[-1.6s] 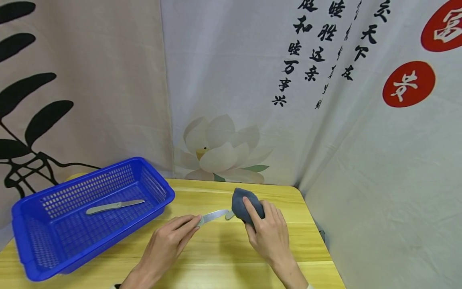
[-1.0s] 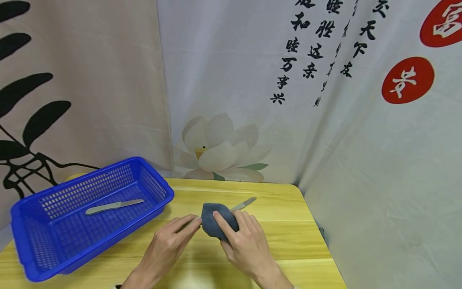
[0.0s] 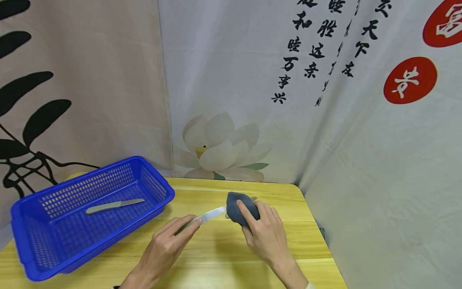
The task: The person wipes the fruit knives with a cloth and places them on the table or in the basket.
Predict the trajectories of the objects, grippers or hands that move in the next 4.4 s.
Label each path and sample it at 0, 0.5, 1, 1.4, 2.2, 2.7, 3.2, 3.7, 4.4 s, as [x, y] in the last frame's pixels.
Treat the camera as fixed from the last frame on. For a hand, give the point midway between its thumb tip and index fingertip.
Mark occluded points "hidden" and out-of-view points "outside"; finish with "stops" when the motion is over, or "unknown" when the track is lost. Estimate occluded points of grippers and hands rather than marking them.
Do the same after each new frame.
dark blue-grey cloth: [242, 209] [232, 215] [218, 223] [225, 218] [249, 208] [232, 219] [221, 228] [230, 219] [240, 211]
fruit knife with pale green handle: [201, 219] [198, 219] [198, 221] [201, 221] [197, 219] [202, 223] [206, 232] [208, 231] [203, 228]
left hand: [194, 225] [193, 223] [194, 226] [195, 226] [192, 221] [197, 223] [202, 230] [203, 232] [200, 229]
right hand: [236, 212] [227, 218] [213, 225] [220, 221] [244, 210] [227, 221] [218, 231] [225, 221] [234, 214]

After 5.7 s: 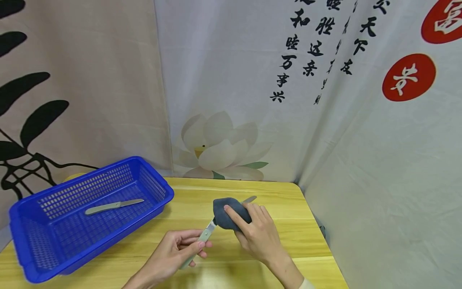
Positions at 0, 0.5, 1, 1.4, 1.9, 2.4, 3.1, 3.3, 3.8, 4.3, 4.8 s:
dark blue-grey cloth: [231, 214] [237, 213] [218, 228] [219, 227] [230, 215] [242, 209] [217, 232] [218, 228] [225, 213] [233, 209] [210, 231]
fruit knife with pale green handle: [206, 234] [203, 230] [200, 236] [201, 236] [206, 234] [203, 233] [200, 237] [199, 236] [199, 233] [196, 232] [194, 236]
left hand: [203, 237] [200, 233] [201, 234] [201, 236] [201, 238] [201, 235] [201, 236] [199, 235] [195, 238] stops
right hand: [226, 216] [231, 215] [214, 232] [215, 228] [224, 217] [234, 212] [212, 234] [214, 230] [220, 215] [225, 211] [205, 235]

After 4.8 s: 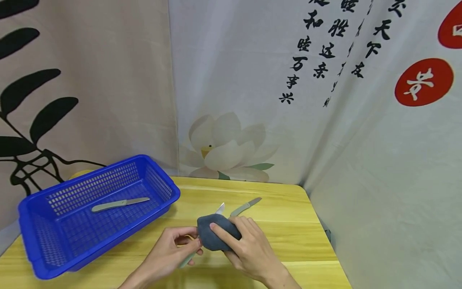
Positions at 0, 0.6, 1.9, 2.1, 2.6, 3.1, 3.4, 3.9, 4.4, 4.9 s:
dark blue-grey cloth: [217, 232] [223, 227] [245, 215] [249, 217] [258, 220] [263, 223] [267, 225] [281, 231] [292, 239] [294, 242]
fruit knife with pale green handle: [201, 237] [202, 237] [166, 223] [147, 207] [122, 190] [134, 222] stops
left hand: [202, 238] [202, 239] [163, 226] [144, 211] [116, 194] [124, 191] [142, 189] [201, 201] [237, 210] [247, 209]
right hand: [212, 236] [216, 229] [238, 217] [242, 219] [252, 222] [257, 224] [261, 225] [275, 231] [286, 239] [288, 243]

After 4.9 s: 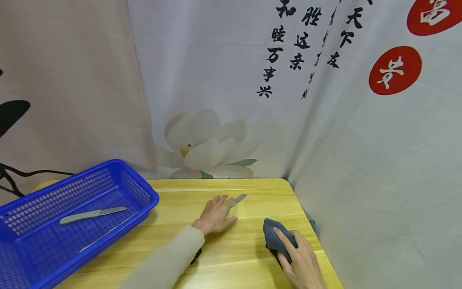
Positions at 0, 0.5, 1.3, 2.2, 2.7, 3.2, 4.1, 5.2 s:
dark blue-grey cloth: [279, 238] [279, 239] [269, 239] [215, 233] [218, 228] [233, 213] [206, 237] [224, 215]
fruit knife with pale green handle: [232, 204] [233, 205] [222, 213] [196, 236] [190, 248] [185, 253] [171, 261] [182, 260]
left hand: [231, 208] [228, 208] [216, 215] [202, 231] [196, 239] [193, 244] [193, 238] [190, 244]
right hand: [272, 239] [273, 240] [263, 239] [210, 237] [213, 231] [227, 216] [200, 240] [218, 216]

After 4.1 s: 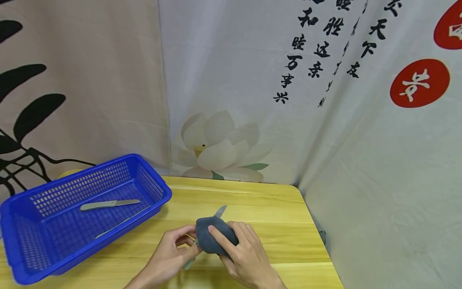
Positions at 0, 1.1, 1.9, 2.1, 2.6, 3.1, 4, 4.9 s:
dark blue-grey cloth: [216, 235] [234, 215] [219, 234] [218, 236] [223, 227] [233, 217] [220, 233] [230, 220]
right hand: [210, 237] [229, 216] [213, 234] [211, 236] [218, 229] [227, 217] [214, 233] [223, 221]

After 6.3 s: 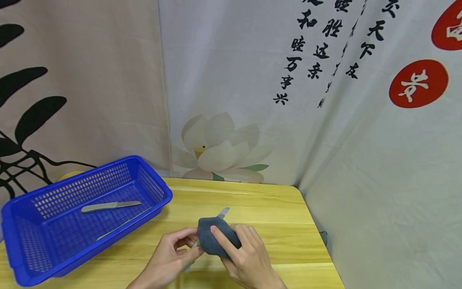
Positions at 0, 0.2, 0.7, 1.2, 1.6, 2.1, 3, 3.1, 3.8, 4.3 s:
dark blue-grey cloth: [217, 236] [222, 232] [234, 219] [249, 210] [241, 214] [217, 224] [239, 213] [244, 211] [213, 223] [218, 222]
fruit knife with pale green handle: [201, 240] [202, 240] [204, 236] [196, 223] stops
left hand: [202, 237] [201, 238] [199, 239] [188, 227] [184, 219] [188, 224] [185, 224] stops
right hand: [212, 237] [216, 233] [228, 222] [243, 212] [235, 217] [210, 226] [232, 215] [237, 214] [208, 225] [212, 225]

